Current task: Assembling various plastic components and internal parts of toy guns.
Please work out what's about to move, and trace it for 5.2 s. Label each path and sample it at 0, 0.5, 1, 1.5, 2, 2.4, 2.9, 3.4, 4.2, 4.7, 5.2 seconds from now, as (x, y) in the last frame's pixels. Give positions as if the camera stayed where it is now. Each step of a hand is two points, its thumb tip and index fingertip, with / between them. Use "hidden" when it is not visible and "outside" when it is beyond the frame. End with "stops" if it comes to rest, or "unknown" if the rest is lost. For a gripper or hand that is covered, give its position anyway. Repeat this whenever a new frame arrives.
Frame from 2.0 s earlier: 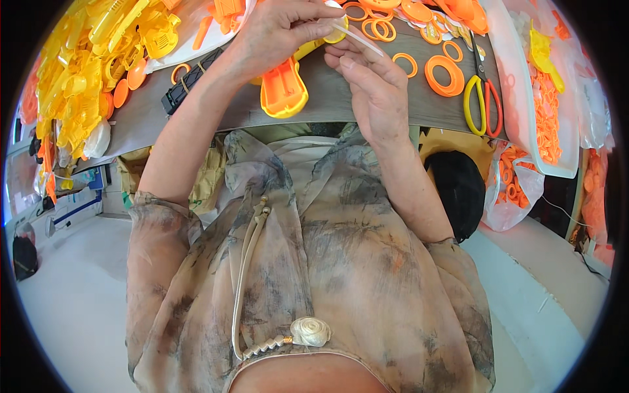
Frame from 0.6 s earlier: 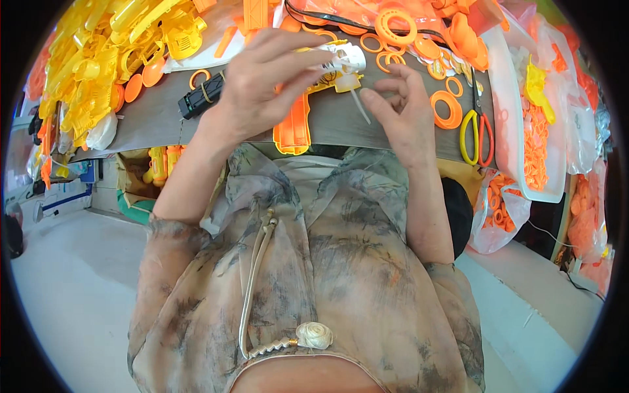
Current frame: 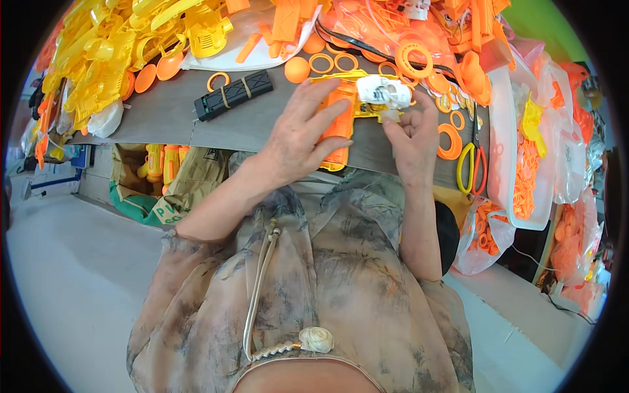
orange ring trigger: hidden hidden hidden hidden (280, 51) (343, 151) (349, 153) (366, 121) stops
left hand: (345, 143)/(346, 104) (349, 149)/(345, 99) (327, 109)/(320, 75) (285, 54)/(285, 49) (277, 58)/(274, 52) (333, 162)/(342, 148) (349, 141)/(342, 153) (340, 133)/(358, 99) (341, 128)/(360, 113) stops
right hand: (387, 119)/(412, 95) (396, 107)/(414, 95) (386, 106)/(404, 96) (412, 113)/(421, 107) (398, 128)/(405, 114) (355, 159)/(359, 140) (348, 169)/(353, 155) (370, 137)/(372, 127) (365, 139)/(369, 132) (394, 124)/(395, 100) (376, 136)/(378, 108)

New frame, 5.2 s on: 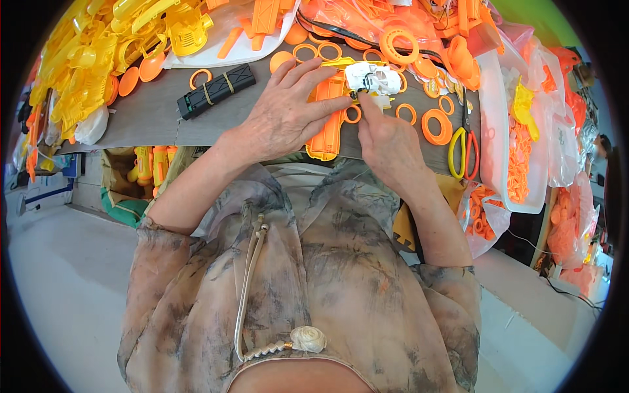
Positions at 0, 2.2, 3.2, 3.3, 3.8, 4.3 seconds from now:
yellow toy gun body with orange grip and white motor: (335, 94) (332, 95) (330, 97) (329, 97) (325, 99) (321, 102)
orange ring trigger: (352, 113) (352, 113) (348, 112) (347, 112) (343, 113) (340, 120)
black battery pack with rubber bands: (216, 91) (220, 87) (319, 23) (319, 25) (318, 30) (307, 31)
left hand: (326, 116)/(347, 101) (231, 96)/(218, 63) (326, 34)/(320, 15) (328, 37)/(321, 18) (329, 57)/(321, 26) (317, 62)/(305, 33)
right hand: (363, 124)/(364, 96) (351, 142)/(358, 115) (311, 166)/(320, 126) (311, 166)/(319, 127) (308, 169)/(315, 127) (301, 176)/(309, 131)

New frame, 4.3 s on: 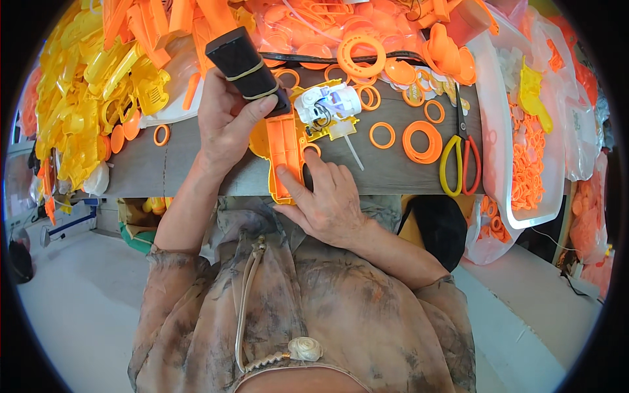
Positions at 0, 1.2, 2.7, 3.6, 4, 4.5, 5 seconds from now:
black battery pack with rubber bands: (248, 75) (190, 135) (172, 154) stops
left hand: (271, 99)/(252, 71) (181, 144)/(176, 130) (298, 164)/(261, 104) (91, 122)/(87, 116) (120, 102)/(106, 93) (128, 87)/(114, 69) (129, 107)/(123, 113)
right hand: (284, 208)/(282, 167) (298, 199)/(303, 168) outside (310, 78)/(303, 64) (306, 88)/(298, 77) (297, 106)/(288, 94) (275, 120)/(267, 107)

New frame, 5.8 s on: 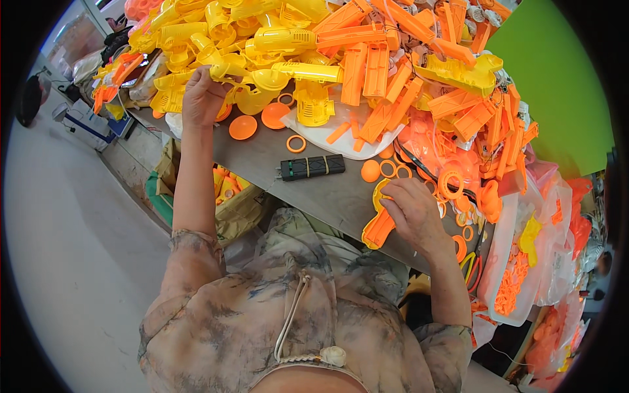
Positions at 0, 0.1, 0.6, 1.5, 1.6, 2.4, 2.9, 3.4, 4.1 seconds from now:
yellow toy gun body with orange grip and white motor: (383, 216) (383, 217) (378, 224) (378, 241) (378, 241) (378, 241) (378, 241) (395, 230) (392, 226)
yellow toy gun cover shell: (246, 81) (244, 82) (248, 74) (353, 212) (353, 229) (396, 196) (413, 206) stops
left hand: (206, 72)/(218, 69) (193, 74)/(204, 68) (189, 70)/(198, 60) (415, 174)/(398, 184) (415, 217)/(404, 215) (392, 217)/(397, 165) (401, 214)/(421, 183) (400, 216)/(418, 187) (396, 216)/(419, 188)
right hand: (385, 203)/(387, 193) (384, 204)/(386, 193) (377, 204)/(379, 195) (379, 220)/(375, 206) (367, 236)/(366, 220) (372, 261)/(379, 246) (427, 256)/(428, 250) (423, 252)/(423, 246) (425, 229)/(432, 216)

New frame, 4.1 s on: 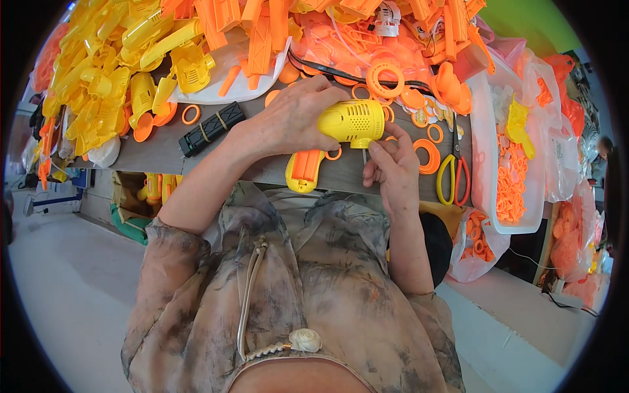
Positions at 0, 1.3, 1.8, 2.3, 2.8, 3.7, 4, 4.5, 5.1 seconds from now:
yellow toy gun body with orange grip and white motor: (313, 157) (310, 175) (300, 187) (296, 196) (291, 199) (266, 187) (260, 188) (265, 215) (286, 232)
orange ring trigger: (333, 152) (320, 187) hidden hidden hidden hidden hidden hidden hidden
yellow toy gun cover shell: (343, 125) (307, 147) (278, 159) (273, 164) (275, 170) (302, 157) (290, 157) (290, 180) (313, 202)
left hand: (329, 142)/(344, 100) (286, 201)/(320, 123) (273, 225)/(288, 145) (277, 232)/(290, 152) (283, 213)/(283, 149) (201, 116)/(262, 109) (207, 139)/(261, 107) (252, 204)/(261, 125) (289, 231)/(303, 148)
right hand: (372, 145)/(379, 127) (342, 182)/(386, 115) (319, 215)/(349, 127) (321, 226)/(341, 135) (292, 234)/(306, 128) (296, 225)/(362, 139) (287, 224)/(354, 148) (278, 237)/(348, 176) (290, 249)/(336, 177)

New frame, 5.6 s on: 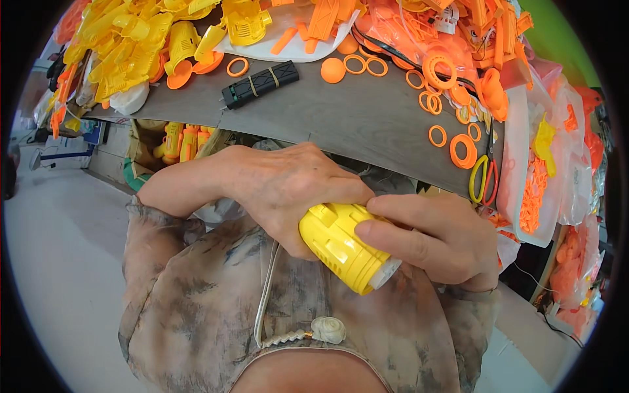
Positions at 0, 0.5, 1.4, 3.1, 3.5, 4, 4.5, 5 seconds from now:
yellow toy gun body with orange grip and white motor: (344, 251) (350, 252) (359, 248) (379, 119) (360, 151) (307, 134) (299, 127) (316, 139)
orange ring trigger: hidden hidden hidden hidden hidden (345, 124) (339, 126) (355, 138)
yellow toy gun cover shell: (358, 220) (359, 225) (367, 224) (372, 96) (356, 122) (309, 95) (301, 86) (328, 104)
left hand: (325, 248)/(371, 211) (327, 251)/(370, 210) (323, 244)/(350, 206) (362, 138)/(372, 62) (362, 163)/(369, 89) (293, 133)/(311, 51) (263, 132)/(303, 46) (304, 133)/(321, 76)
right hand: (391, 250)/(368, 237) (386, 242)/(374, 233) (388, 234)/(377, 223) (390, 128)/(417, 121) (356, 152)/(380, 90) (418, 157)/(444, 64) (389, 157)/(390, 114) (363, 149)/(358, 137)

